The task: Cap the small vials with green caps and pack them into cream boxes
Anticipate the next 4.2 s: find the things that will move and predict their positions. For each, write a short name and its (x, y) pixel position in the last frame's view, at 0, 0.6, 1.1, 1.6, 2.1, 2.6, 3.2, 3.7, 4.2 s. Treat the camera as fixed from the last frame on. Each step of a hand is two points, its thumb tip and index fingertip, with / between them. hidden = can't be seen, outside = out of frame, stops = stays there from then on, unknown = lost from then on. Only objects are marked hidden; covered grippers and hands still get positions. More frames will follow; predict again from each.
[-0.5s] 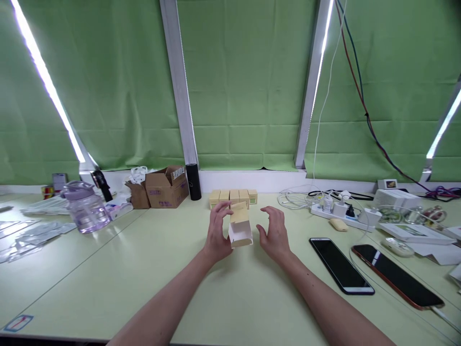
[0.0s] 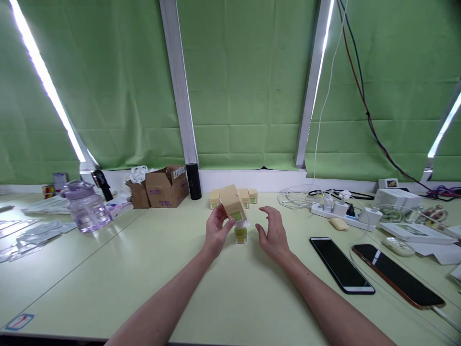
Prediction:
small cream box with green label: (233, 204) (242, 214) (248, 216) stops
left hand: (235, 218)/(230, 204) (237, 217)/(230, 207) (238, 220)/(233, 207) (243, 227)/(241, 212) (241, 224)/(240, 214) (241, 225)/(240, 215) (243, 225)/(241, 215) (243, 226)/(242, 216) (244, 227)/(244, 211)
right hand: (260, 225)/(259, 210) (254, 228)/(252, 210) (257, 224)/(252, 211) (255, 227)/(249, 212) (252, 228)/(249, 213) (251, 228)/(248, 213) (250, 225)/(248, 214) (251, 225)/(248, 214) (252, 221)/(251, 211)

